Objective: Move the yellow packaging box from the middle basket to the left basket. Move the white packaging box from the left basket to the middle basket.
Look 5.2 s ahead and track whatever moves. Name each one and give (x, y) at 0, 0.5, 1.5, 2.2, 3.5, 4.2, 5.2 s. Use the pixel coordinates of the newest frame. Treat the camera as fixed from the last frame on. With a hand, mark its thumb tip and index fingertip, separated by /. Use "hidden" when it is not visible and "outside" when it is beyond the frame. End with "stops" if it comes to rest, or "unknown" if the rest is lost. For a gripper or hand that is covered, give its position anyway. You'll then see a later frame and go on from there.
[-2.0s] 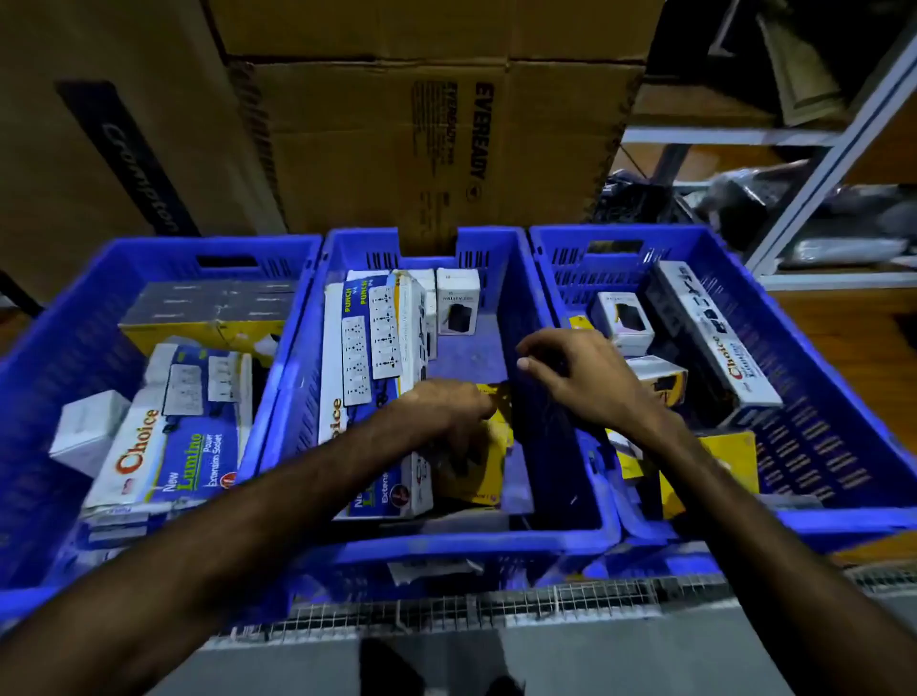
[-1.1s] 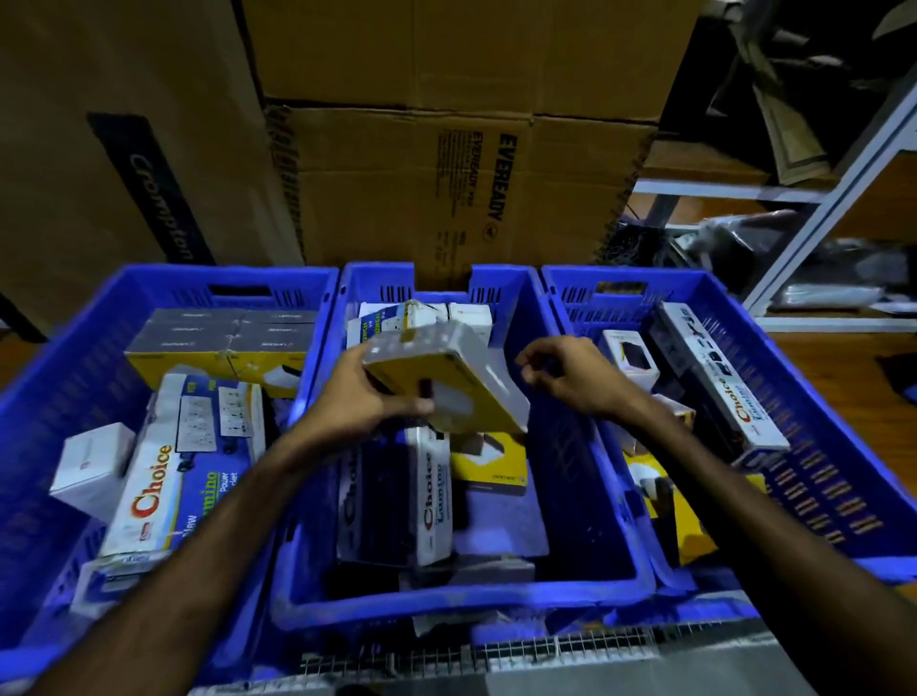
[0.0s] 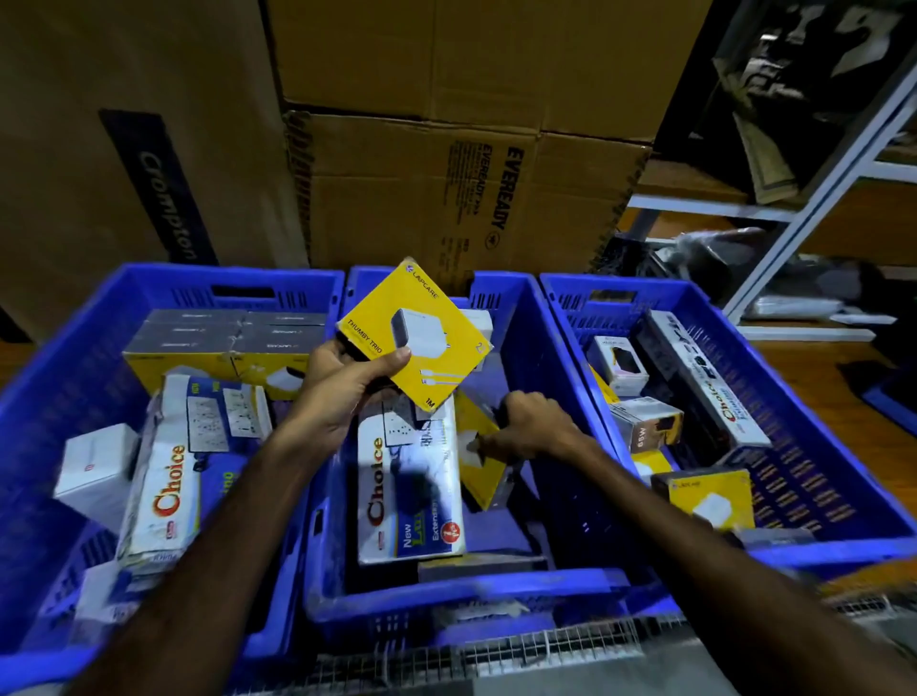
yellow charger box: (415, 334) (346, 338) (91, 365) (75, 398) stops
yellow charger box: (481, 449) (521, 355) (272, 394) (284, 378) stops
small white charger box: (103, 600) (103, 600) (103, 600) (103, 600) (153, 566) (71, 541) (126, 399)
small white charger box: (99, 475) (99, 475) (99, 475) (99, 475) (99, 475) (93, 464) (252, 316)
long Choice extension socket box: (193, 471) (193, 471) (193, 471) (193, 471) (138, 468) (118, 534) (118, 534)
left hand: (406, 359)/(394, 341) (329, 358)/(323, 342) (32, 343)/(3, 337) (65, 542)/(62, 531) (112, 619)/(165, 527) (4, 594)/(62, 494) outside
right hand: (472, 443)/(512, 432) (535, 377)/(553, 391) (244, 342)/(285, 332) (196, 501)/(208, 492) (205, 520)/(192, 485) (107, 508)/(77, 444) (273, 328)/(318, 280)

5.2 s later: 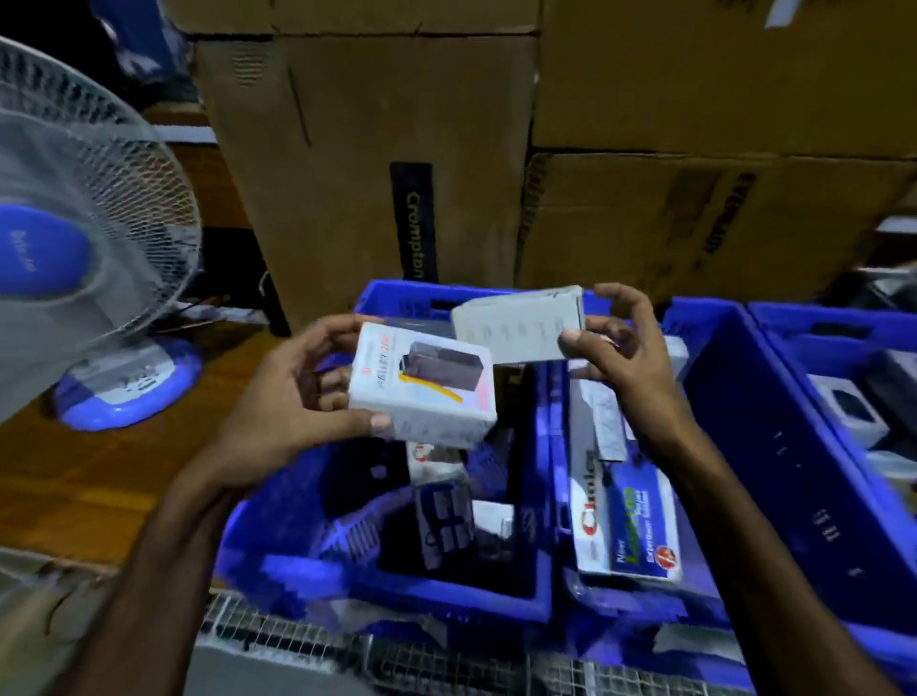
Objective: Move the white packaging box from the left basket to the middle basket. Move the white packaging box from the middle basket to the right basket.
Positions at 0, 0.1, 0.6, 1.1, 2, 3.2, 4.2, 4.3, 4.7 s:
small white charger box: (423, 385) (481, 401) (695, 418) (708, 389) (719, 392) stops
small white charger box: (519, 326) (578, 350) (780, 450) (745, 464) stops
small white charger box: (848, 409) (848, 409) (848, 409) (848, 409) (848, 409) (852, 420) (705, 375) (700, 370) (698, 404)
white and brown 65W box: hidden hidden hidden outside outside (851, 488) (853, 475) (800, 469) (743, 525)
left hand: (380, 430)/(374, 339) (453, 443)/(442, 347) (710, 450)/(708, 360) (713, 382)/(716, 333) outside (842, 414)/(831, 377) (776, 439)/(718, 323) (741, 423)/(723, 323) (745, 465)/(734, 354)
right hand: (567, 336)/(587, 297) (624, 366)/(650, 327) (796, 436)/(807, 367) (819, 419)/(811, 377) outside (892, 523)/(863, 455) outside (890, 495)/(899, 415) (872, 492)/(871, 496)

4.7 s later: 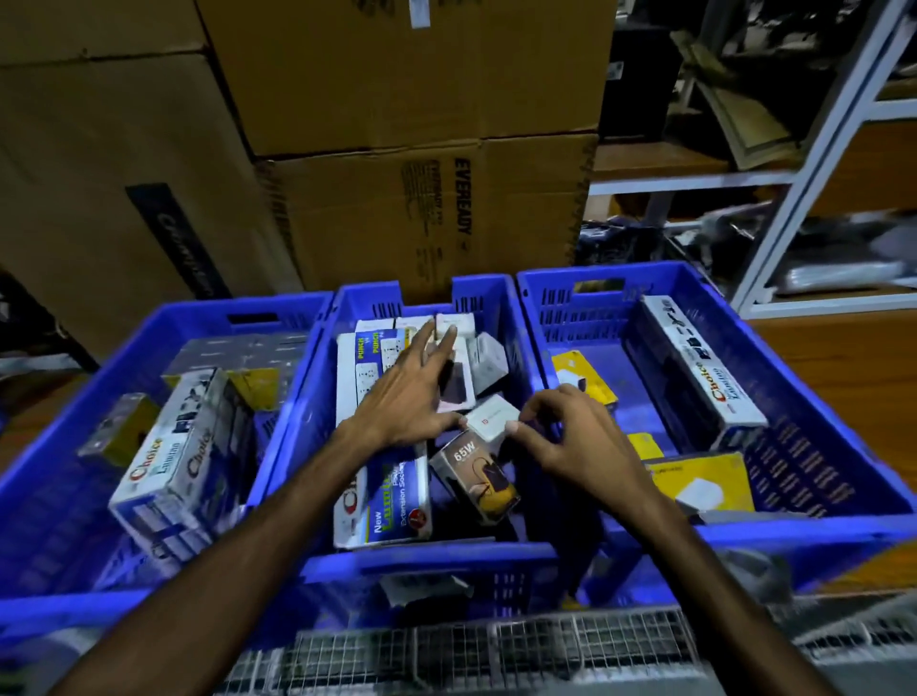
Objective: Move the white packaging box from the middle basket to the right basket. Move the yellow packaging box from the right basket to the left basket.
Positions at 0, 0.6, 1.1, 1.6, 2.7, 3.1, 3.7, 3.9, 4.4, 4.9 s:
yellow charger box: (645, 446) (645, 446) (645, 446) (645, 446) (634, 464) (635, 340) (291, 418) (153, 429) (38, 456) (39, 494)
yellow charger box: (699, 487) (699, 487) (699, 487) (699, 487) (675, 494) (670, 389) (426, 410) (288, 418) (248, 419) (247, 435)
left hand: (470, 421)/(451, 324) (414, 532)/(429, 481) (586, 484)/(591, 447) (614, 451)/(616, 422) (634, 468)/(608, 435) (619, 367)/(600, 334) (271, 439)/(257, 443) (127, 454)/(95, 455) (23, 457)/outside (25, 507)/outside
right hand: (507, 426)/(526, 429) (526, 487)/(527, 491) (684, 468)/(685, 471) (713, 480)/(681, 445) (694, 512)/(685, 477) (690, 410)/(698, 370) (407, 354)/(424, 382) (245, 369)/(287, 393) (185, 375)/(227, 347) (210, 410)/(223, 407)

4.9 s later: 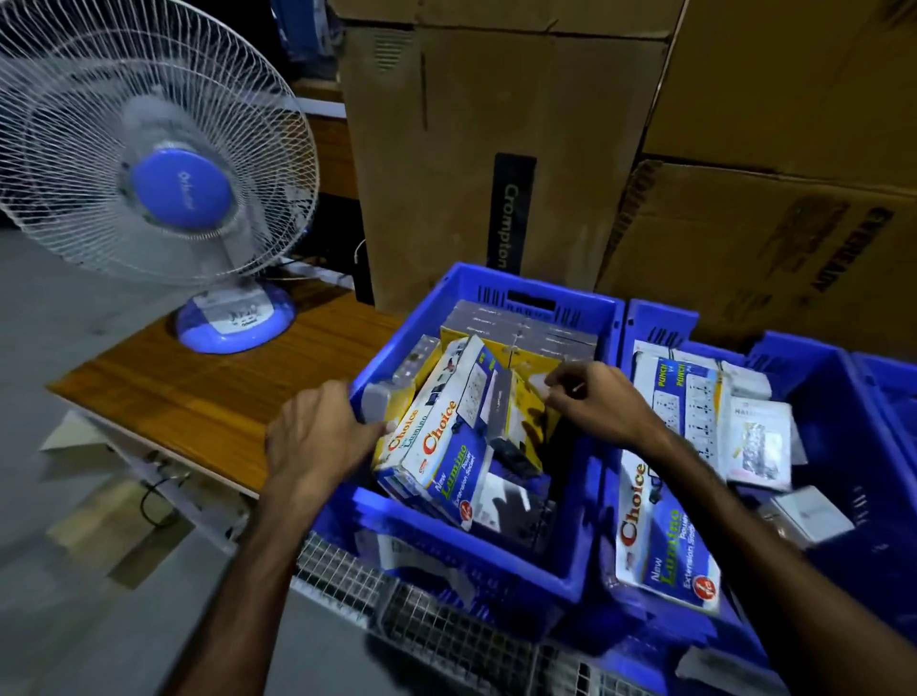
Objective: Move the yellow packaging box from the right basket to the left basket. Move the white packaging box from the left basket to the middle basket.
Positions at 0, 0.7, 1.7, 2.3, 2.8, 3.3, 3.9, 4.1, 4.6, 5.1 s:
yellow charger box: (384, 406) (358, 448) stops
small white charger box: (512, 509) (528, 527) (495, 378) (770, 505) (840, 612) stops
long Choice extension socket box: (671, 476) (671, 476) (671, 476) (671, 476) (671, 476) (678, 474) (800, 399) (914, 403) outside outside
left hand: (394, 419)/(349, 407) (496, 531)/(544, 485) (507, 421)/(525, 362) (603, 474)/(580, 422) (687, 492)/(685, 471) (675, 471)/(676, 461) (697, 481)/(681, 469) (742, 485)/(725, 476) outside outside
right hand: (544, 391)/(549, 391) (597, 393)/(574, 394) (559, 429)/(562, 383) (832, 545)/(829, 464) (854, 501)/(845, 491) (686, 477)/(693, 477) (805, 391)/(826, 384) outside/(906, 376) outside outside

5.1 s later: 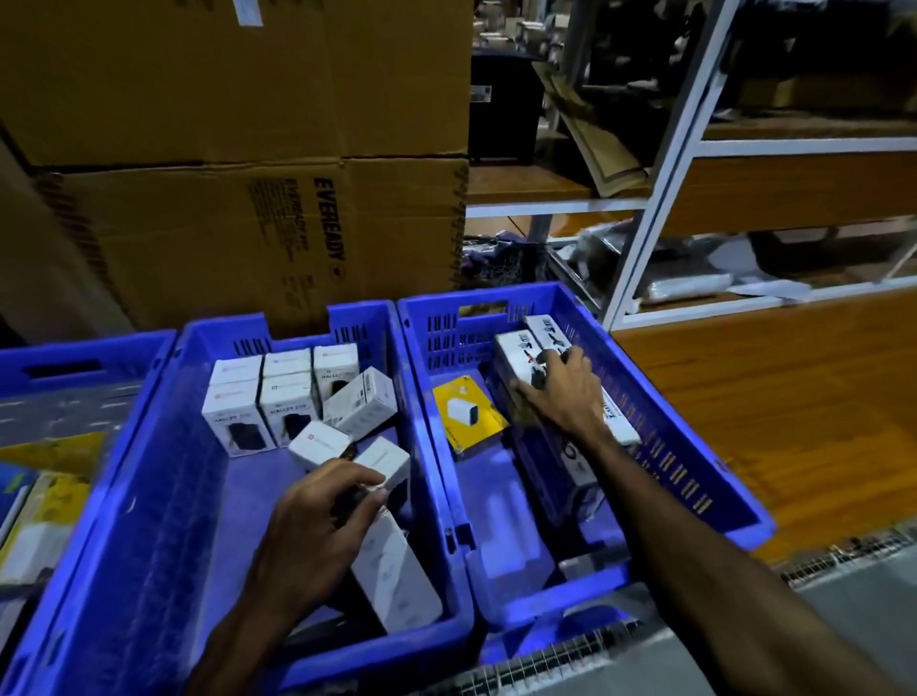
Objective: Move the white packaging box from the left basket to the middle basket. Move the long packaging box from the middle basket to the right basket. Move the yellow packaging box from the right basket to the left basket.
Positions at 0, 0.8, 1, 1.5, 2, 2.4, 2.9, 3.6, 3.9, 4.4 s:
yellow charger box: hidden (584, 567) (589, 569) (576, 543) (578, 521) (451, 392) (49, 490) outside stops
left hand: (387, 493)/(382, 491) (520, 485)/(514, 479) (509, 483)/(505, 476) (510, 484)/(508, 478) (483, 449)/(483, 450) (355, 453)/(360, 442) outside (201, 489)/(199, 471) (378, 443)/(380, 429) (397, 430)/(400, 416)
right hand: (515, 383)/(548, 368) (625, 538)/(597, 529) (623, 545)/(590, 538) (600, 524)/(545, 510) (564, 502)/(544, 466) (481, 360)/(490, 356) (337, 408)/(331, 411) (316, 443)/(309, 446) (448, 395)/(445, 401) (457, 420)/(456, 396)

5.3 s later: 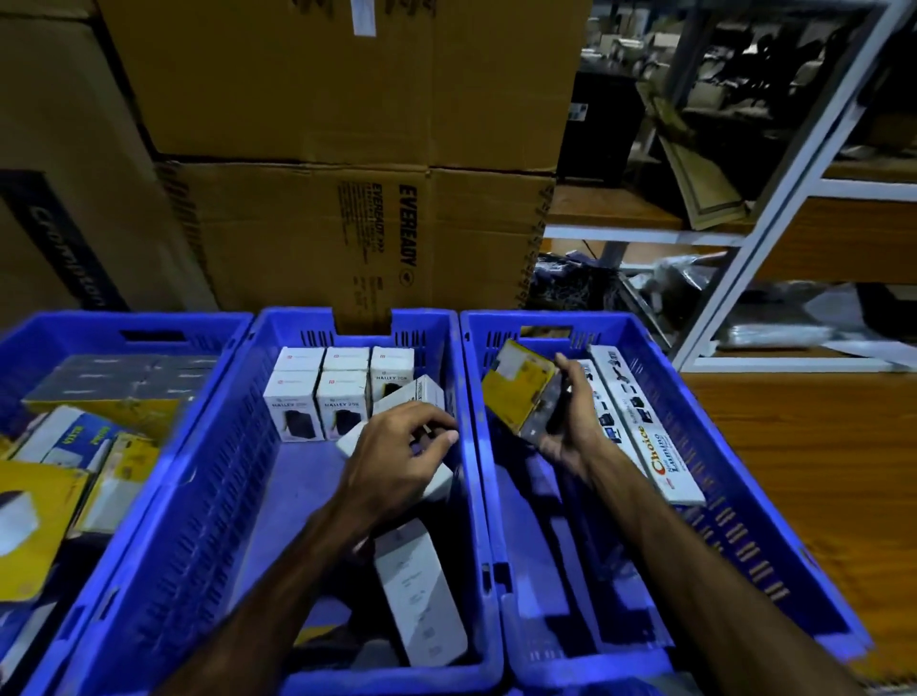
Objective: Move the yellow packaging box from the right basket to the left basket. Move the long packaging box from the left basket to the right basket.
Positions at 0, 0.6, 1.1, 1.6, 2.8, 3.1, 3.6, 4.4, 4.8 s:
yellow charger box: (523, 390) (314, 414) outside (13, 638) stops
long Choice extension socket box: (64, 442) (64, 442) (64, 442) (64, 442) outside outside outside (138, 440) (414, 444)
left hand: (451, 432)/(455, 427) (243, 413)/(236, 405) outside outside outside outside outside outside (180, 567)/(207, 547)
right hand: (552, 359)/(514, 366) (407, 385)/(355, 413) (47, 586)/(32, 601) (56, 493)/(59, 501) (89, 450)/(21, 433) (68, 414)/(7, 377) (84, 334)/(93, 280) (72, 488)/(138, 440) (371, 491)/(394, 452)

